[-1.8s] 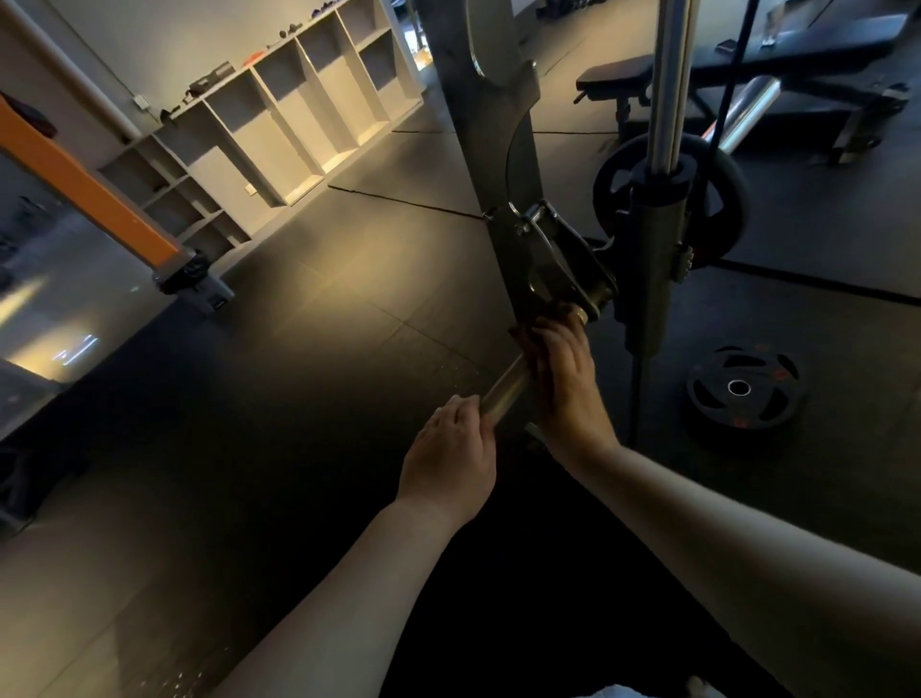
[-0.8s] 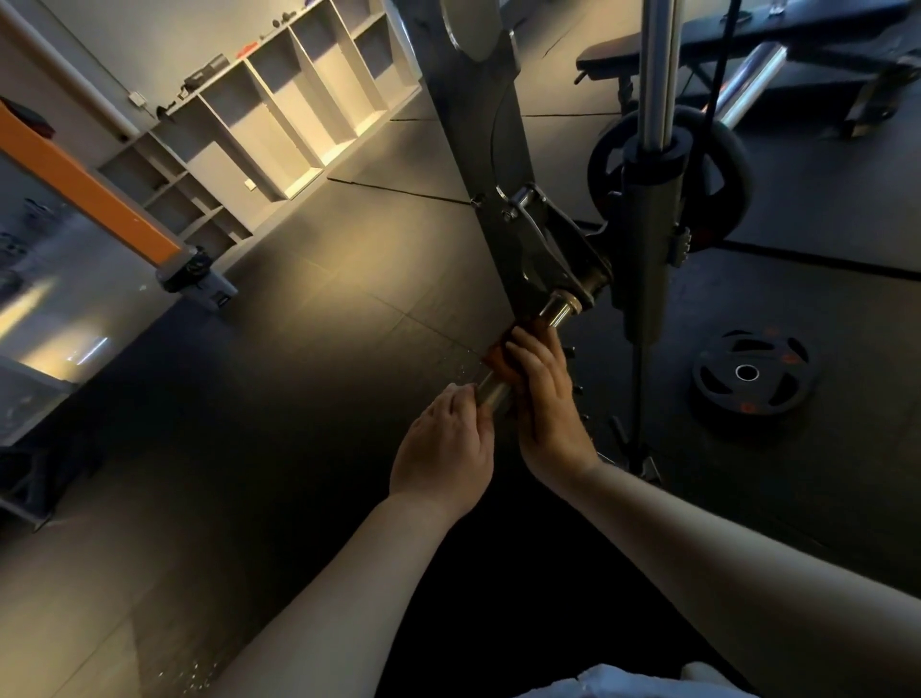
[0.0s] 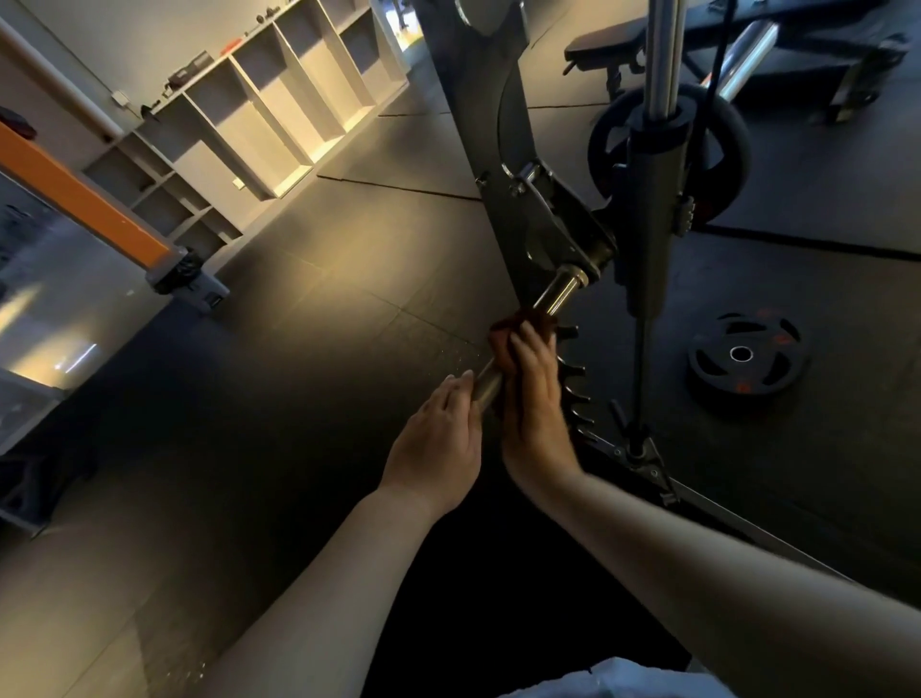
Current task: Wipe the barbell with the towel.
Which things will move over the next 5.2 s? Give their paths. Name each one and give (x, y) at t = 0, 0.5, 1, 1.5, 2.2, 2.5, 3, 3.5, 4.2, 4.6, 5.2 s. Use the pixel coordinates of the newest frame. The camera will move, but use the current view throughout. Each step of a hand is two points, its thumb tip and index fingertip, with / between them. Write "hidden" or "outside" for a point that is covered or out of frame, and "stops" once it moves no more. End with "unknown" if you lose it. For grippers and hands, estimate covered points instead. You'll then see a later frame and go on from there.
dark red towel: (514, 337) (527, 330) (538, 303) (561, 295) (559, 297) (547, 310) (520, 325) (512, 339) (480, 387) (468, 401) (413, 478)
left hand: (478, 400)/(473, 370) (491, 388)/(486, 351) (495, 381)/(490, 343) (503, 376)/(497, 332) (497, 385)/(489, 338) (490, 398)/(481, 343) (473, 417)/(467, 361) (455, 437)/(449, 381) (425, 475)/(422, 422) (409, 495)/(407, 441) (369, 545)/(361, 483)
right hand: (501, 384)/(511, 335) (511, 360)/(541, 313) (533, 331)/(557, 284) (538, 323)/(578, 280) (538, 327)/(576, 281) (528, 341)/(565, 295) (514, 348)/(530, 306) (502, 370)/(524, 319) (459, 428)/(493, 374) (451, 441)/(483, 385) (383, 526)/(423, 458)

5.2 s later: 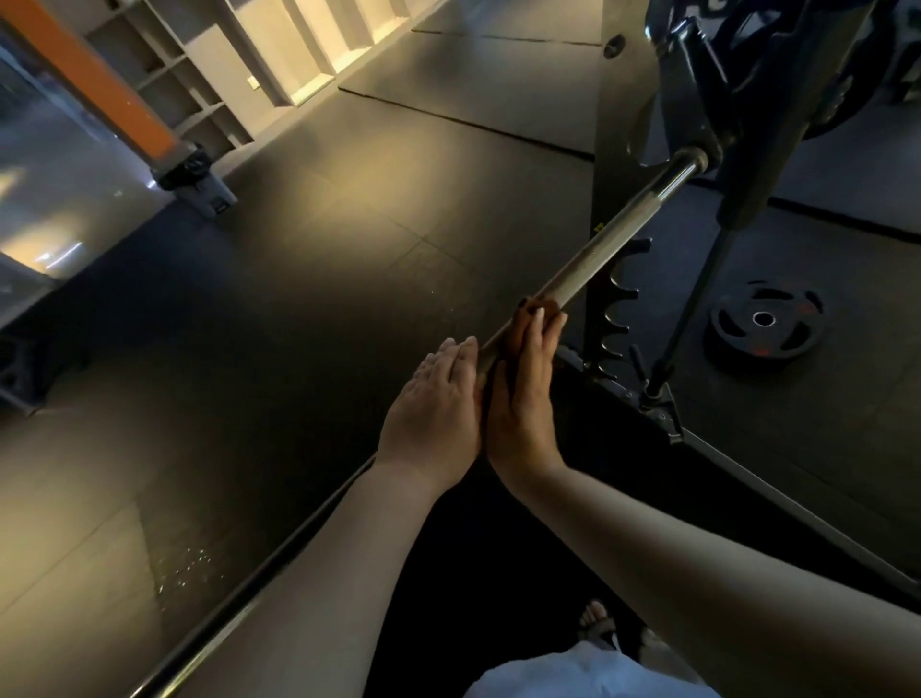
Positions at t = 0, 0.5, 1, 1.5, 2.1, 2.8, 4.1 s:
dark red towel: (528, 321) (523, 326) (480, 363) (444, 416) (417, 429) (372, 443) (297, 522)
left hand: (479, 377)/(469, 326) (476, 378)/(465, 335) (437, 427)/(435, 367) (408, 457)/(408, 395) (367, 499)/(370, 432) (333, 531)/(335, 466) (285, 574)/(280, 546)
right hand: (493, 363)/(539, 305) (483, 375)/(534, 319) (440, 405)/(496, 347) (412, 452)/(458, 399) (389, 471)/(422, 411) (353, 497)/(357, 419) (286, 550)/(294, 512)

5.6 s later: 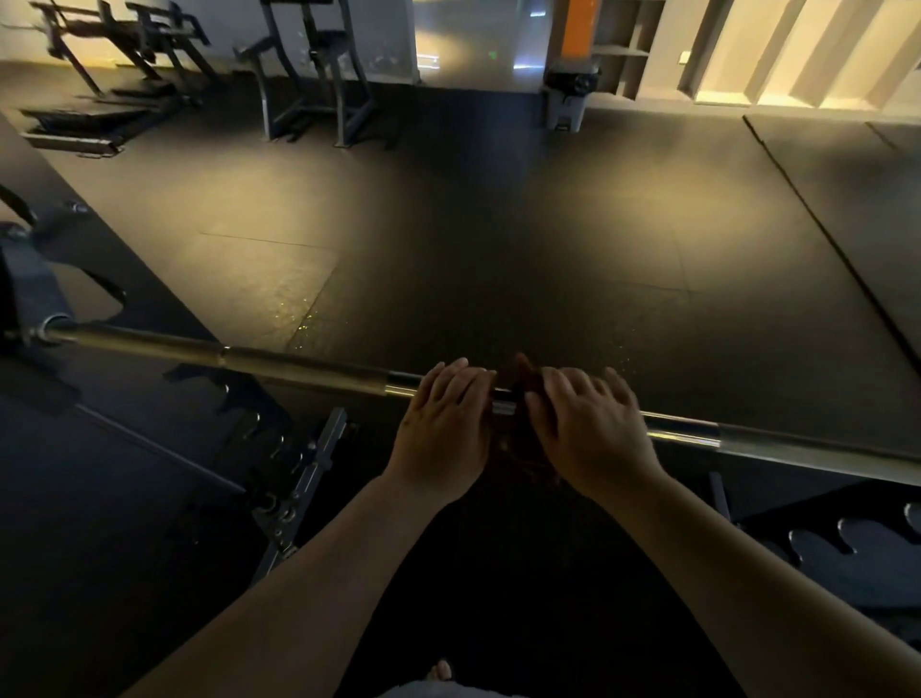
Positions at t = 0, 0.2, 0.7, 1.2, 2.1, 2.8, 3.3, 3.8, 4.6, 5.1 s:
dark red towel: (525, 396) (530, 380) (475, 383) (423, 372) (338, 367) (310, 356) (290, 353) (281, 352) (220, 341) (205, 341)
left hand: (492, 412)/(487, 379) (471, 408)/(465, 374) (449, 410)/(431, 369) (361, 375)/(363, 353) (343, 372)/(317, 334) (359, 366)/(310, 338) (346, 364)/(298, 338) (322, 367)/(274, 330) (266, 352)/(208, 327) (235, 353)/(207, 322)
right hand: (535, 396)/(541, 390) (520, 389)/(529, 395) (465, 403)/(483, 381) (416, 394)/(437, 370) (339, 351)/(337, 350) (356, 361)/(336, 349) (340, 372)/(319, 354) (312, 373)/(288, 350) (266, 370)/(244, 342) (256, 371)/(232, 338)

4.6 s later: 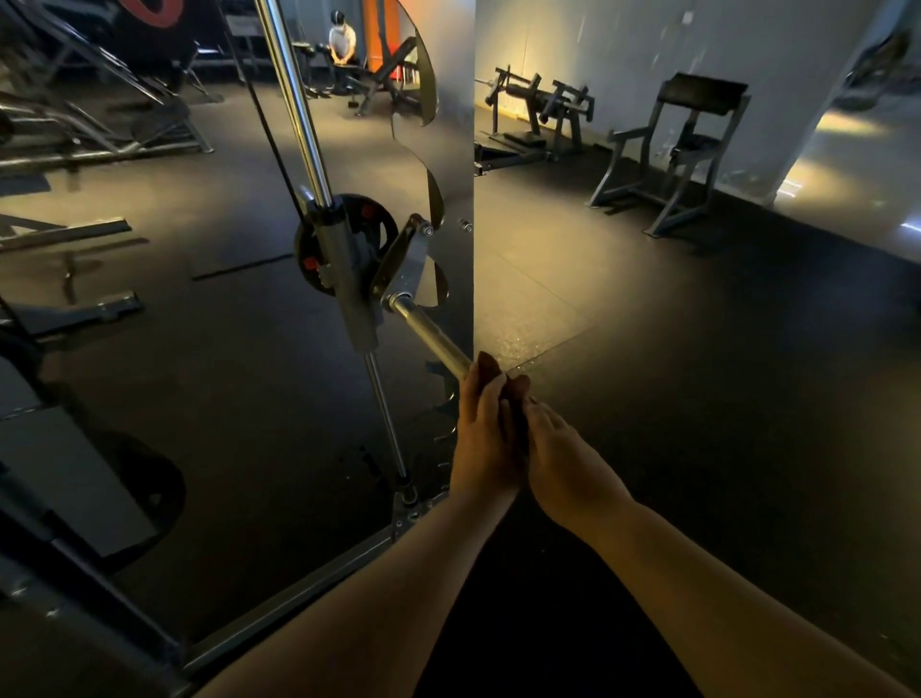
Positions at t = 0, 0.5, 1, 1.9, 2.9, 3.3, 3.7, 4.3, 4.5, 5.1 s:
dark red towel: (502, 386) (494, 381) (490, 375) (463, 366) (492, 378) (490, 372) (493, 374) (483, 372) stops
left hand: (529, 419)/(501, 369) (510, 408)/(505, 366) (519, 391)/(492, 351) (484, 386)/(451, 351) (515, 413)/(500, 367) (516, 401)/(492, 357) (496, 384)/(491, 360) (485, 416)/(495, 360) (478, 375)/(484, 352) (485, 370)/(484, 357)
right hand: (520, 437)/(517, 396) (512, 430)/(510, 387) (506, 411)/(504, 371) (497, 403)/(483, 372) (503, 420)/(506, 379) (496, 422)/(502, 377) (498, 423)/(503, 383) (483, 386)/(492, 373) stops

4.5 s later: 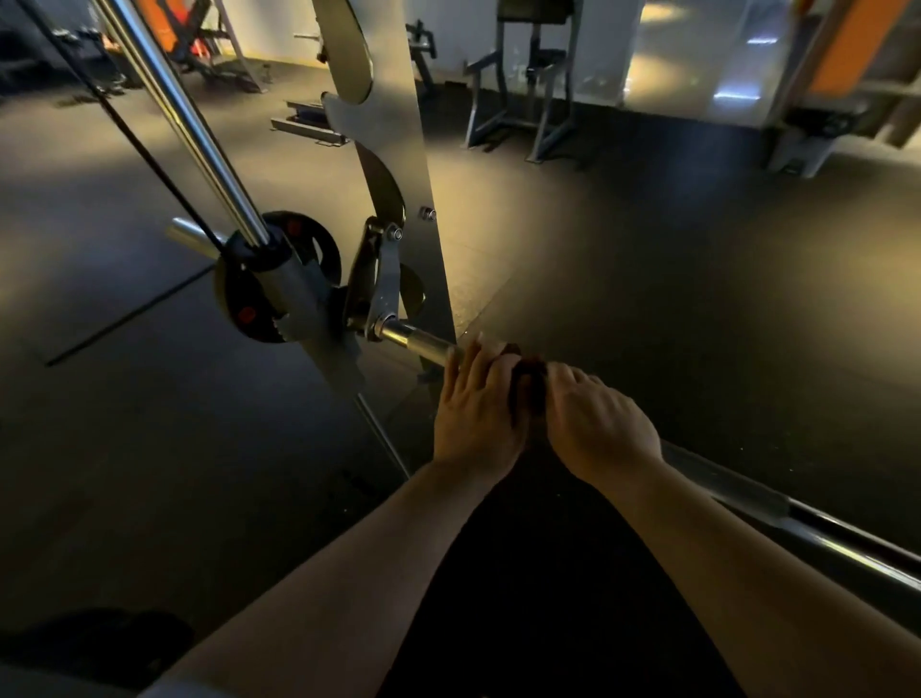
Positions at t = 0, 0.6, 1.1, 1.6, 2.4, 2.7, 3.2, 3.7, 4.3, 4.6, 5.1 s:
dark red towel: (527, 381) (529, 380) (526, 375) (494, 365) (474, 355) (481, 359) (477, 358) (442, 328) (430, 327) (426, 328) (437, 325)
left hand: (531, 386)/(517, 355) (531, 376)/(519, 360) (530, 378)/(514, 346) (499, 370)/(492, 339) (460, 338)/(462, 328) (478, 369)/(467, 337) (475, 364)/(464, 334) (438, 331)/(433, 317) (438, 320)/(441, 315) (433, 345)/(426, 318) (426, 332)/(436, 311)
right hand: (544, 396)/(543, 375) (531, 392)/(534, 375) (529, 391)/(537, 368) (518, 376)/(524, 354) (517, 374)/(523, 355) (516, 372)/(520, 355) (515, 374)/(521, 352) (516, 368)/(520, 343) stops

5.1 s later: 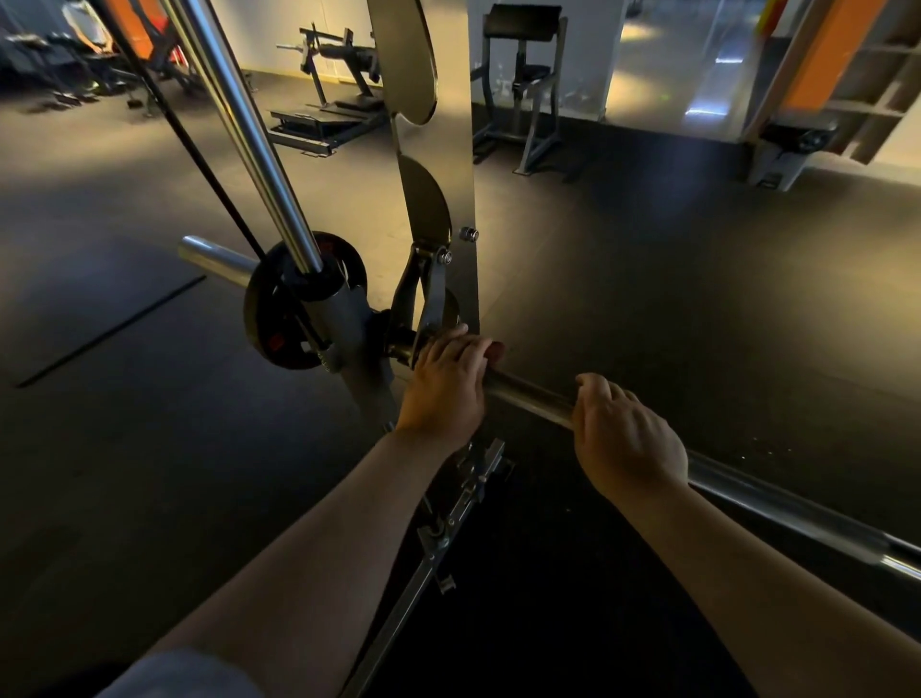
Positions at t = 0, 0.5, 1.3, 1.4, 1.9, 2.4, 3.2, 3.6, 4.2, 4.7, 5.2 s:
dark red towel: (486, 354) (478, 357) (468, 354) (476, 358) (499, 373) (527, 403) (554, 398) (600, 435) (608, 439) (596, 429) (563, 411)
left hand: (478, 361)/(482, 338) (479, 374)/(476, 336) (489, 384)/(483, 348) (482, 378)/(477, 345) (511, 379)/(517, 357) (537, 393)/(526, 354) (574, 401)/(571, 372) (610, 422)/(589, 379) (619, 430)/(601, 386) (601, 427)/(599, 381) (563, 406)/(564, 371)
right hand: (579, 393)/(579, 370) (581, 392)/(581, 374) (581, 393)/(581, 376) (580, 393)/(579, 375) (579, 397)/(578, 383) (576, 407)/(577, 387) (619, 427)/(633, 442) (628, 452)/(640, 437) (627, 449)/(633, 434) (642, 418)/(643, 425) (622, 404)/(629, 428)

